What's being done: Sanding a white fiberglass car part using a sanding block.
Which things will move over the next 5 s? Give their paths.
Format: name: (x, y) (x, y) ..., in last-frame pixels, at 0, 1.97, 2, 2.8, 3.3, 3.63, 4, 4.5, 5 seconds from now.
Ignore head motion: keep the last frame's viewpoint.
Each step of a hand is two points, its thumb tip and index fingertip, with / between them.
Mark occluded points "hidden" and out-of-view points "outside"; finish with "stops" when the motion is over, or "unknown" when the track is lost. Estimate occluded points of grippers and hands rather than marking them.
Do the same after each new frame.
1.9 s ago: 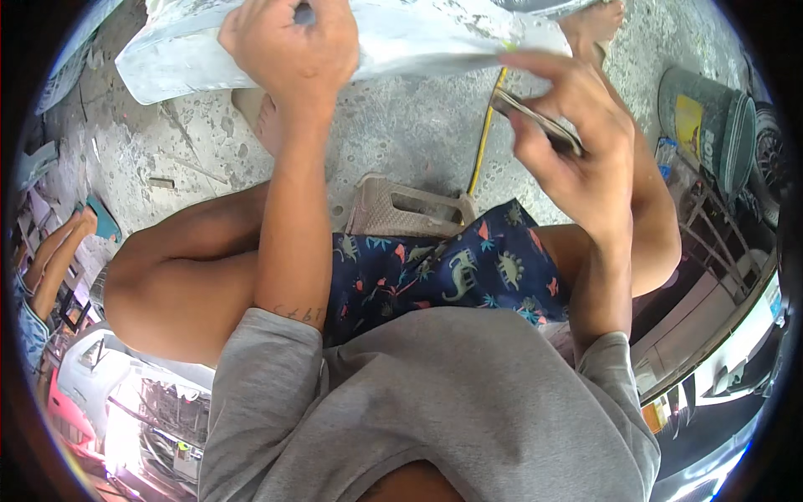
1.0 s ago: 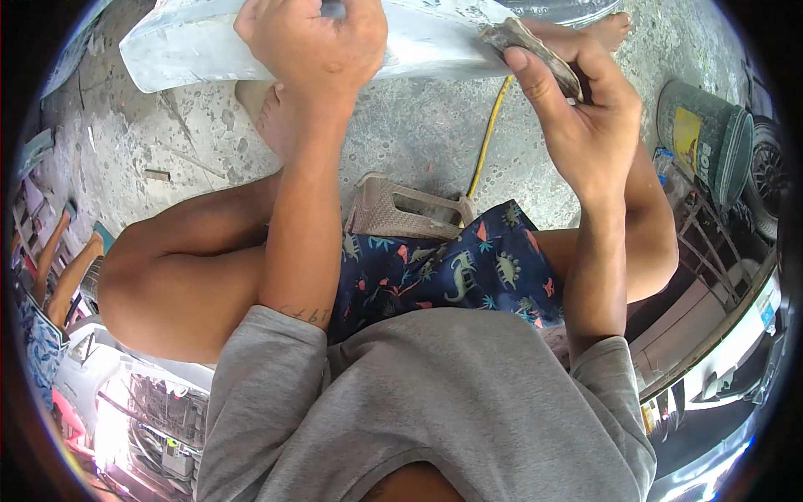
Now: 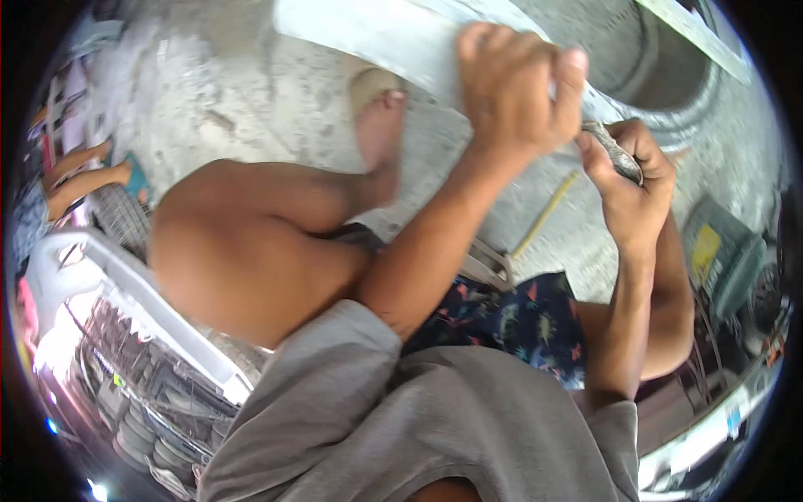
white fiberglass car part: (433, 44) (709, 58) (712, 74) (610, 60) (562, 3) (580, 16) (560, 11) outside outside
gray sanding block: (615, 151) (621, 217) (633, 224) (688, 219) (691, 172) (708, 170) (688, 146) (707, 154) (707, 414)
right hand: (588, 147)/(621, 174) (594, 219)/(593, 220) (617, 219)/(614, 225) (693, 211)/(679, 213) (695, 163)/(682, 170) (713, 157)/(704, 164) (695, 138)/(693, 148) (713, 144)/(709, 156) (707, 413)/(710, 400)

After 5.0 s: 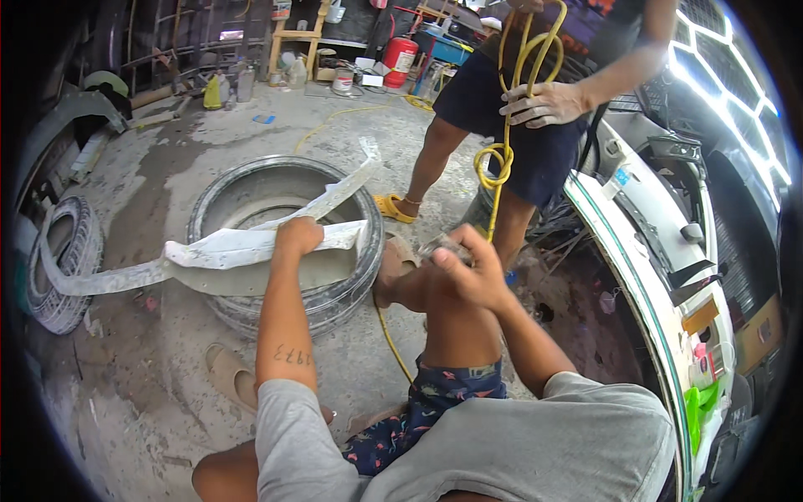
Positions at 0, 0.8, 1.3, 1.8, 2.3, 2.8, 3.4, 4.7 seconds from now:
white fiberglass car part: (261, 257) (254, 259) (261, 263) (286, 262) (287, 282) (274, 251) (308, 255) (257, 260)
gray sanding block: (445, 251) (486, 247) (470, 252) hidden hidden hidden hidden hidden
beige plastic stool: (376, 417) (376, 417) (379, 413) (381, 409) (384, 404) (414, 452) (384, 456) hidden
left hand: (316, 230)/(310, 232) (312, 236)/(306, 237) (323, 246)/(314, 241) (313, 295)/(307, 233) (327, 253)/(312, 248) (317, 256)/(307, 238) (318, 259)/(317, 236) (305, 269)/(299, 235)
right hand: (436, 252)/(440, 251) (479, 253)/(484, 249) (464, 261)/(467, 254) (479, 249)/(466, 239) (398, 309)/(392, 307) (346, 318)/(347, 322) (368, 336)/(374, 332) (454, 385)/(453, 374)

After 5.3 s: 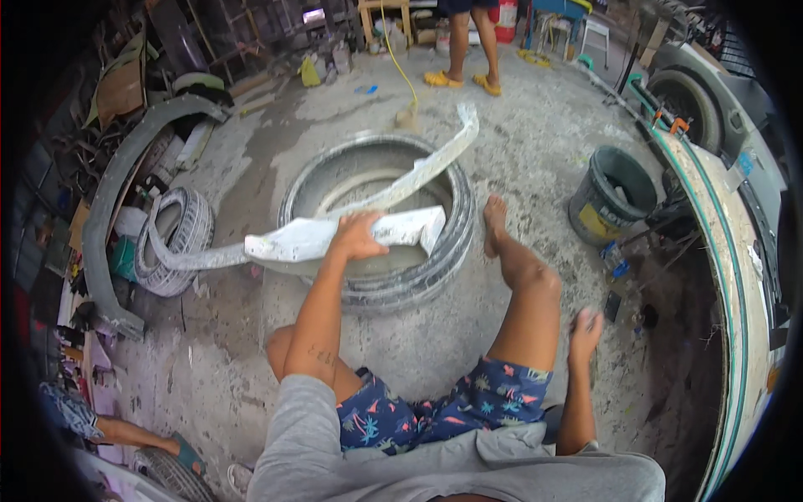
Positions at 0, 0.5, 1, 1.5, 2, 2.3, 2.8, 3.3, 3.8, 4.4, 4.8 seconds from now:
white fiberglass car part: (333, 240) (337, 244) (360, 246) (374, 247) (376, 251) (364, 248) (369, 257) (355, 260) (350, 257) (347, 265) (349, 265)
gray sanding block: hidden (490, 220) (456, 246) (455, 250) (475, 248) (464, 230) (466, 255) (466, 248) (450, 257) stops
left hand: (382, 251)/(379, 214) (378, 261)/(381, 223) (376, 262)/(381, 222) (375, 256)/(389, 224) (380, 262)/(385, 228) (382, 260)/(386, 224) (367, 267)/(390, 236) (321, 258)/(353, 234) (341, 242)/(350, 228) (398, 263)/(394, 235) (403, 265)/(396, 238)
right hand: (581, 309)/(581, 312) (478, 215)/(473, 217) (450, 236)/(450, 243) (448, 241)/(453, 243) (467, 238)/(470, 240) (464, 218)/(457, 216) (468, 245)/(462, 239) (471, 236)/(462, 235) (451, 247)/(446, 246) (440, 257)/(448, 252) (440, 256)/(449, 264)

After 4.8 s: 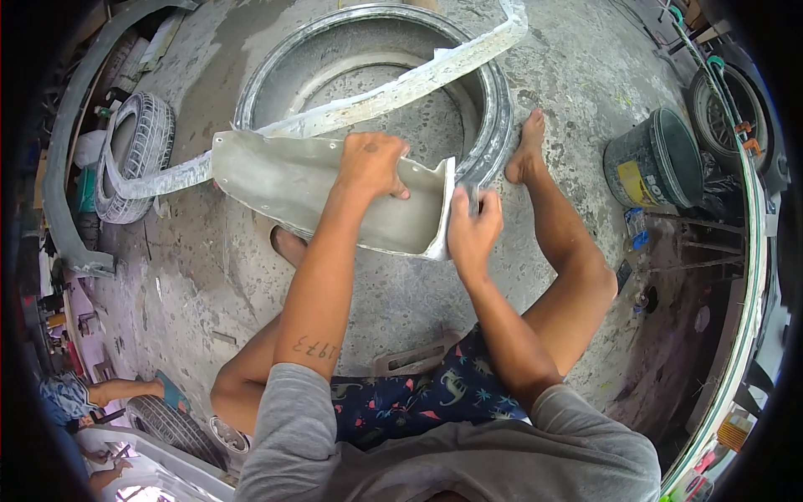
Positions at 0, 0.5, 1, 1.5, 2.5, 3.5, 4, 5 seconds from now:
white fiberglass car part: (329, 191) (323, 192) (323, 194) (348, 197) (340, 192) (330, 192) stops
gray sanding block: (470, 197) (469, 206) (470, 210) (480, 207) (473, 177) (472, 187) (466, 199) (474, 177)
right hand: (460, 194)/(469, 205) (457, 194)/(469, 209) (458, 202)/(467, 221) (479, 193)/(477, 205) (462, 183)/(467, 180) (460, 189)/(462, 183) (458, 192)/(460, 183) (463, 180)/(465, 179)

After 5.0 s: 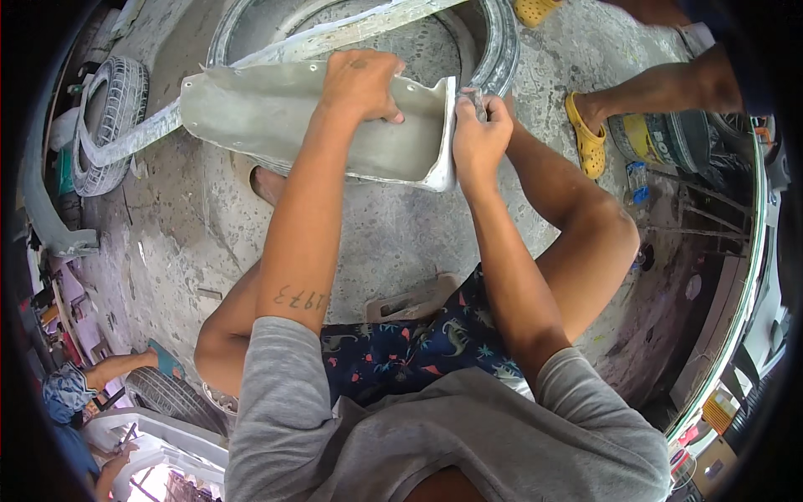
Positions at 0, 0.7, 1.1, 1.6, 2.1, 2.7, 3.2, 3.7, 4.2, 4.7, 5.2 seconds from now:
white fiberglass car part: (314, 125) (316, 124) (312, 126) (351, 124) (392, 133) (345, 128) (339, 126) (345, 123) (345, 126) stops
gray sanding block: (477, 107) (478, 118) (469, 146) (501, 88) (521, 133) (457, 186) (463, 168) (468, 162) (470, 179) (458, 181) (469, 148)
left hand: (396, 117)/(395, 74) (398, 115)/(399, 69) (394, 119)/(393, 74) (389, 118)/(383, 77) (442, 117)/(441, 76) (358, 82)/(334, 61) (365, 82)/(330, 62) (368, 83)/(333, 61) (368, 85)/(335, 61) (366, 82)/(331, 62) (360, 77)/(323, 59)
right hand: (465, 109)/(467, 109) (464, 117)/(467, 110) (461, 130)/(460, 126) (486, 86)/(487, 91) (525, 121)/(520, 122) (452, 167)/(460, 154) (455, 168)/(462, 154) (463, 161)/(469, 155) (461, 174)/(467, 165) (454, 171)/(461, 167) (454, 155)/(459, 149)

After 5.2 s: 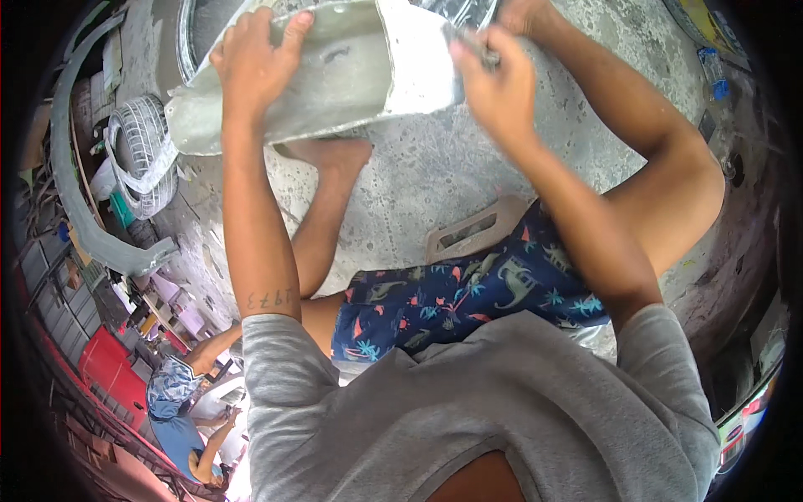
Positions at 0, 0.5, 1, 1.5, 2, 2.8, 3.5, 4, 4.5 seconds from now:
gray sanding block: (473, 46) (477, 121) (486, 134) (499, 81) (475, 81) (463, 26) outside (482, 35) (437, 45)
left hand: (307, 20)/(269, 21) (315, 21)/(277, 22) (307, 19)/(269, 24) (305, 21)/(269, 25) (305, 17)/(265, 15) (310, 18)/(272, 21) (318, 19)/(278, 17) (326, 35)/(268, 29) (329, 32)/(271, 29)
right hand: (457, 60)/(461, 51) (465, 106)/(469, 99) (485, 136)/(470, 78) (482, 85)/(488, 73) (472, 79)/(472, 72) (442, 37)/(460, 42) outside (462, 31)/(471, 36) (419, 37)/(430, 34)

